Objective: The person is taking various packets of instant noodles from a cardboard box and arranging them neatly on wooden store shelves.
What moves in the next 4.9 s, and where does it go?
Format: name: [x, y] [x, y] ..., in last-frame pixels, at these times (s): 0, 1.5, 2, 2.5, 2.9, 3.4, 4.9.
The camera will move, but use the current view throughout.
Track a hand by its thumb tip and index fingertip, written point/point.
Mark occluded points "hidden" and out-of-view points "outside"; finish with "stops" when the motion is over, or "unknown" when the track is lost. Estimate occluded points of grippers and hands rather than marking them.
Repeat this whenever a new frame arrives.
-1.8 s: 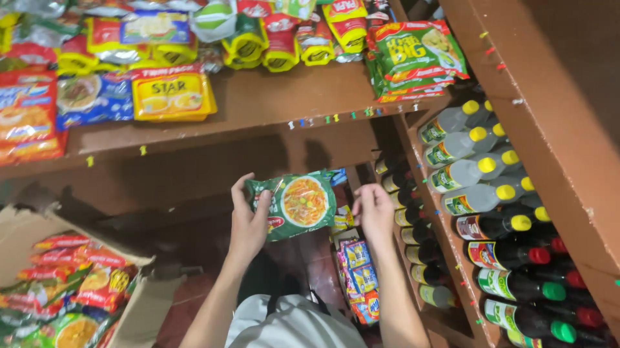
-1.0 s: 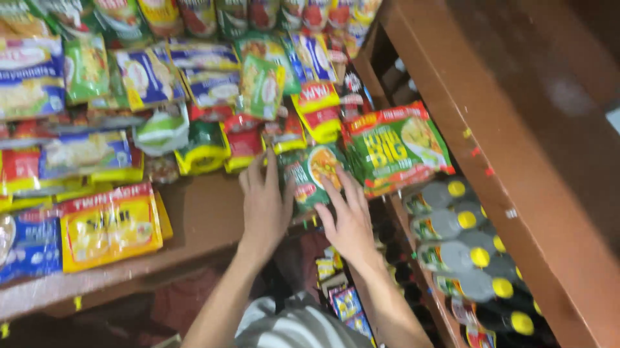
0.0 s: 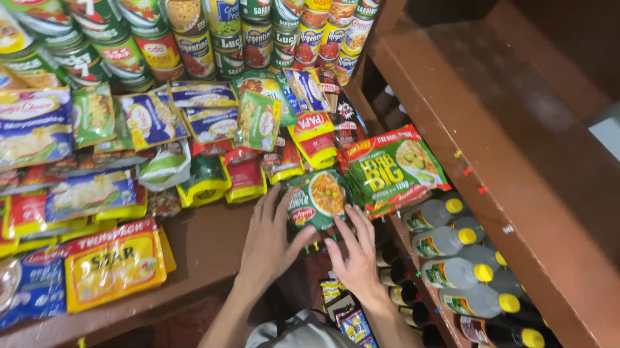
light green pancit canton packet: hidden outside outside outside outside outside [289, 299]
left hand: [312, 230]/[290, 189] outside outside outside outside outside [276, 298]/[256, 260]
right hand: [329, 239]/[336, 216] outside outside outside outside outside [317, 312]/[349, 284]

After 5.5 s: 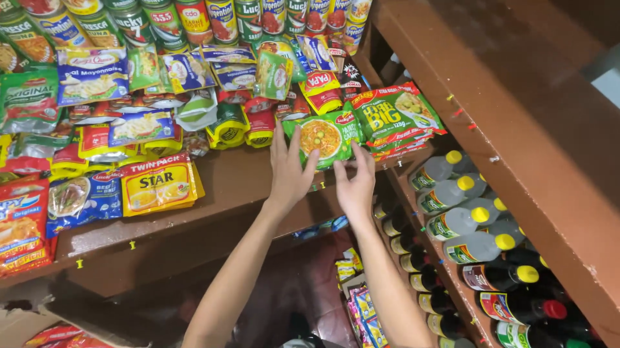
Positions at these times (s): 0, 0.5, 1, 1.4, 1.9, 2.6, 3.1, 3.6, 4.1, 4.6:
light green pancit canton packet: [325, 139] [322, 139] [320, 142] [319, 127] stops
light green pancit canton packet: outside outside outside outside outside outside outside outside outside [229, 298]
left hand: [315, 153]/[295, 126] [315, 160]/[295, 131] [310, 166]/[283, 132] [228, 258]/[213, 229] outside outside outside outside outside [209, 308]/[214, 289]
right hand: [337, 163]/[354, 142] [323, 161]/[337, 138] [324, 170]/[340, 147] [249, 239]/[252, 222] outside outside outside outside outside [268, 265]/[260, 269]

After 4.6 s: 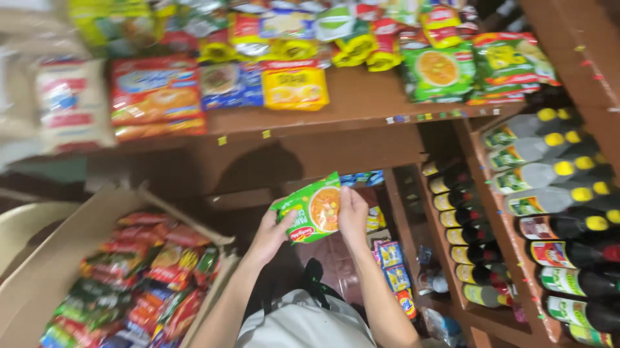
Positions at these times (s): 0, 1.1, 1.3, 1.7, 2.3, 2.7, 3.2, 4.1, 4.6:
light green pancit canton packet: [310, 209] [437, 90] [442, 68] [440, 77] [440, 72] [440, 61] [440, 61] hidden hidden
left hand: [293, 212]/[294, 200] [391, 90]/[387, 70] [400, 67]/[398, 52] [414, 79]/[407, 56] [441, 101]/[444, 65] [417, 129]/[420, 113] [306, 211]/[304, 200] outside [143, 345]/[115, 345]
right hand: [345, 189]/[334, 193] [471, 107]/[473, 103] [481, 84]/[485, 81] [487, 74]/[492, 59] [488, 75]/[488, 59] [474, 119]/[478, 110] [344, 191]/[342, 182] [140, 333]/[133, 327] [153, 320]/[151, 317]

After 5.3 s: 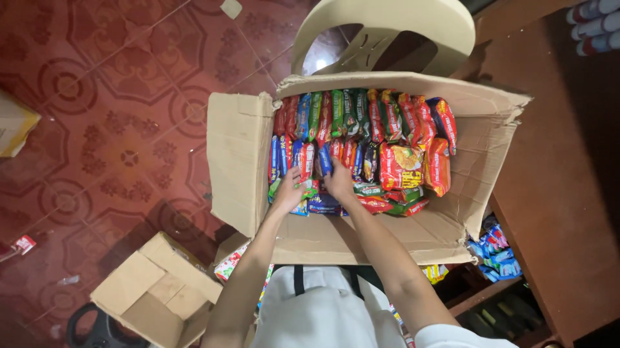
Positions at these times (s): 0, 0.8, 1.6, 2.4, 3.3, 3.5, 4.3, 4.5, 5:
blue Lucky Me beef noodle packet: [325, 160] [300, 174] [300, 173] [287, 157] [455, 283] [491, 327] outside outside outside
red Lucky Me chicken noodle packet: [336, 152] [336, 152] [326, 166] [364, 180] outside outside outside outside outside
left hand: [306, 183]/[297, 166] [281, 161]/[283, 163] [280, 165]/[284, 165] [294, 157]/[279, 148] [459, 290]/[458, 271] [494, 334]/[495, 314] outside outside outside
right hand: [327, 174]/[332, 155] [311, 160]/[318, 151] [327, 168]/[332, 157] [375, 175]/[367, 163] [486, 346]/[482, 331] outside outside outside outside

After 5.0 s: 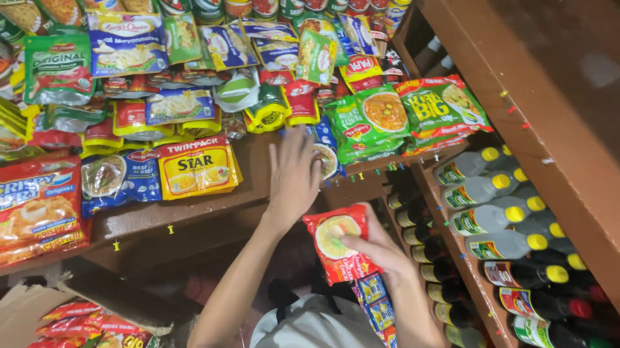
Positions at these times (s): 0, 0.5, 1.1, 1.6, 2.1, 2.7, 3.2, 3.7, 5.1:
red Lucky Me chicken noodle packet: [342, 244] [330, 193] [324, 140] [315, 139] [299, 130] stops
left hand: [315, 162]/[305, 138] [311, 176]/[298, 145] [315, 126]/[303, 103] [351, 168]/[331, 127] [350, 175]/[335, 126] [276, 249]/[275, 239] [207, 331]/[200, 322] outside outside
right hand: [342, 241]/[347, 210] [341, 187]/[345, 162] [372, 167]/[378, 155] [354, 136]/[364, 108] [359, 134]/[364, 111] [315, 241]/[315, 227] [252, 301]/[246, 288] outside outside

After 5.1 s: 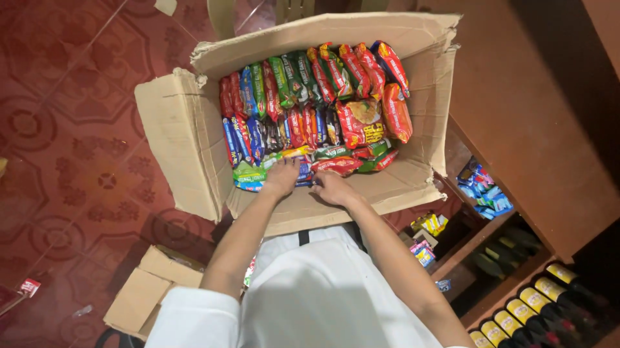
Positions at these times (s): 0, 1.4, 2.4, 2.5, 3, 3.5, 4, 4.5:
red and blue Ho-Mi noodle packet: hidden [256, 132] [384, 161] [402, 170] [483, 239] [586, 289] outside outside
blue Lucky Me beef noodle packet: [302, 173] [286, 162] [398, 206] [418, 219] [532, 309] [552, 347] outside outside
left hand: [290, 174]/[294, 157] [255, 133]/[241, 120] [380, 172]/[372, 155] [400, 181]/[389, 166] [494, 234]/[481, 218] [606, 290]/[596, 266] outside outside
right hand: [312, 188]/[315, 181] [299, 167]/[297, 158] [403, 194]/[410, 182] [416, 206]/[429, 190] [517, 284]/[519, 273] [536, 320]/[537, 308] [609, 333]/[610, 322] outside

